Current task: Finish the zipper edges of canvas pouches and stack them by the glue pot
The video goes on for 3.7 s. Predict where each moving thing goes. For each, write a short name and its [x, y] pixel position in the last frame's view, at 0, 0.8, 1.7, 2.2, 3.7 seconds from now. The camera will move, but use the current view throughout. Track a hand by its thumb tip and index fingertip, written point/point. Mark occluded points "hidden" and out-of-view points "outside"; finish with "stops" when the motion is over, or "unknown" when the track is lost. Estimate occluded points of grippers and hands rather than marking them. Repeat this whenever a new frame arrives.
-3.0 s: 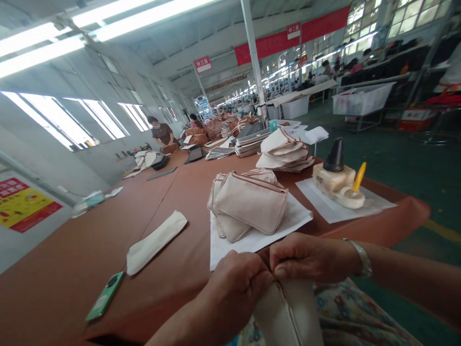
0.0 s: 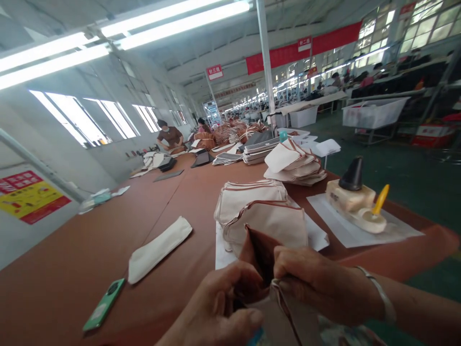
cream canvas pouch with brown trim: [277, 298] [280, 280] [274, 278] [275, 282] [281, 281]
left hand: [267, 316]/[264, 300] [272, 267]/[274, 276] [271, 253]/[269, 270] [280, 263]/[277, 281] [275, 252]/[269, 277]
right hand: [282, 288]/[286, 294] [275, 258]/[280, 260] [280, 260]/[279, 262] [288, 273]/[285, 275] [287, 265]/[295, 273]

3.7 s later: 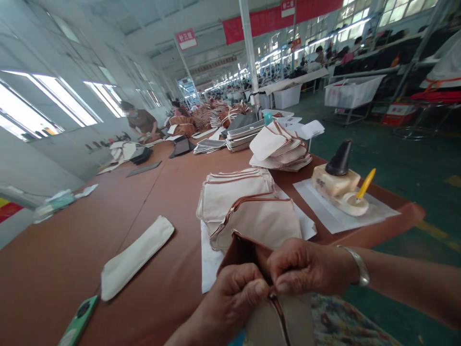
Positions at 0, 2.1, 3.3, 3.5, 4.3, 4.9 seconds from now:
cream canvas pouch with brown trim: [272, 303] [288, 315] [284, 310] [283, 305] stops
left hand: [264, 280]/[258, 309] outside [283, 295]/[265, 285] [279, 283]/[267, 281] [268, 278]/[267, 282] [271, 279]/[267, 279]
right hand: [280, 299]/[290, 300] [263, 219]/[270, 226] [265, 266]/[276, 279] [268, 264]/[279, 276] [273, 269]/[276, 273] [278, 273]/[279, 277]

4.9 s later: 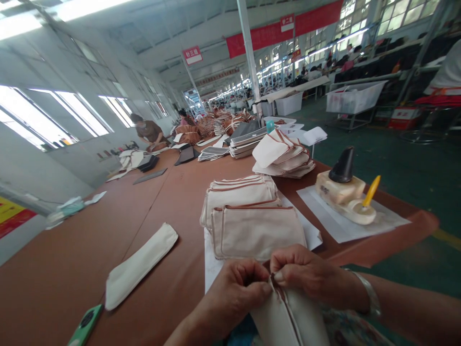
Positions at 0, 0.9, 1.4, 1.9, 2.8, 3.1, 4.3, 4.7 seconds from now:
cream canvas pouch with brown trim: [287, 315] [287, 321] [292, 333] [296, 343] [296, 330] [291, 329] [268, 143] [269, 144]
cream canvas pouch with brown trim: [259, 232] [259, 232] [259, 232] [259, 232] [259, 232] [259, 232] [260, 233] [271, 246]
left hand: [275, 289]/[270, 290] [278, 293]/[276, 303] [277, 307]/[276, 313] [289, 310]/[277, 326] outside/[273, 316] [279, 307]/[274, 323] [255, 219]/[255, 213] [277, 230]/[278, 233]
right hand: [281, 283]/[282, 287] [278, 292]/[280, 293] [289, 299]/[282, 306] unknown

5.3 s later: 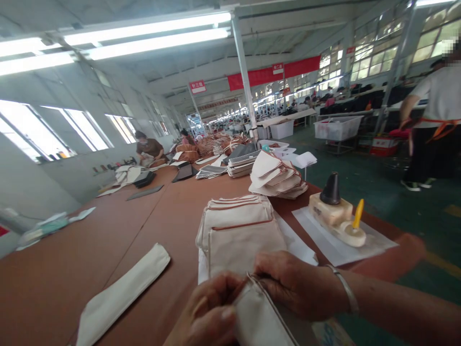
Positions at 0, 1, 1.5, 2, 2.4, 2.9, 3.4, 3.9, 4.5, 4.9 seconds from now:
cream canvas pouch with brown trim: [270, 317] [283, 337] [271, 312] [288, 341] [293, 345] [304, 329] [305, 325] [297, 325] [297, 319] [300, 322]
left hand: [239, 314]/[248, 306] [264, 298]/[262, 321] [267, 299]/[261, 316] [276, 313]/[276, 319] [277, 305]/[274, 321] [277, 307]/[273, 327] [280, 306]/[276, 324] [274, 286]/[279, 316] [283, 300]/[285, 308] [288, 304]/[292, 317]
right hand: [259, 292]/[263, 294] [269, 298]/[273, 305] [270, 299]/[278, 305] [282, 304]/[278, 311] [290, 325]/[296, 328] [287, 294]/[294, 317] [288, 301]/[297, 314] [284, 310]/[292, 312] [308, 308]/[297, 308] [301, 305]/[290, 309]

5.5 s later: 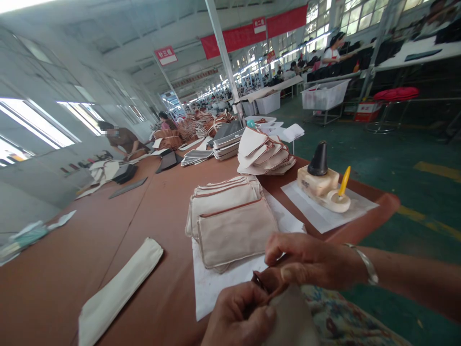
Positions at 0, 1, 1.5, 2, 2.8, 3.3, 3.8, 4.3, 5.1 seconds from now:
cream canvas pouch with brown trim: [288, 315] [289, 332] [289, 331] [292, 319] [295, 327] [295, 331] [294, 326] [306, 327] [297, 318]
left hand: [276, 308]/[264, 322] [266, 287]/[263, 305] [267, 288]/[260, 306] [277, 296]/[276, 302] [282, 300]/[274, 309] [278, 304]/[268, 306] [272, 283]/[282, 330] [280, 293]/[264, 322] [274, 281]/[272, 319]
right hand: [286, 279]/[274, 268] [276, 303]/[276, 301] [276, 293]/[278, 298] [274, 281]/[283, 293] [283, 304]/[280, 298] [285, 300]/[276, 300] [290, 276]/[274, 283] [289, 293]/[306, 298] [288, 301]/[299, 298]

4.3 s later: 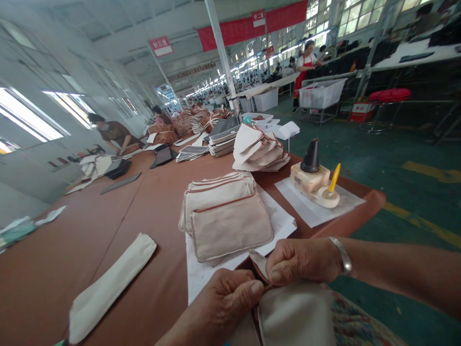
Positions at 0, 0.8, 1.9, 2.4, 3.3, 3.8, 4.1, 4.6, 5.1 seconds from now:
cream canvas pouch with brown trim: [287, 312] [279, 305] [258, 318] [267, 301] outside outside [275, 339] [275, 314] [275, 313]
left hand: [264, 282]/[249, 309] [259, 271]/[256, 307] [239, 283]/[247, 295] [228, 344]/outside outside [270, 343]/[260, 339] [269, 308]/[262, 315] [264, 283]/[259, 297] [271, 281]/[263, 298]
right hand: [272, 282]/[290, 287] [271, 289]/[283, 287] [271, 308]/[243, 234] unknown

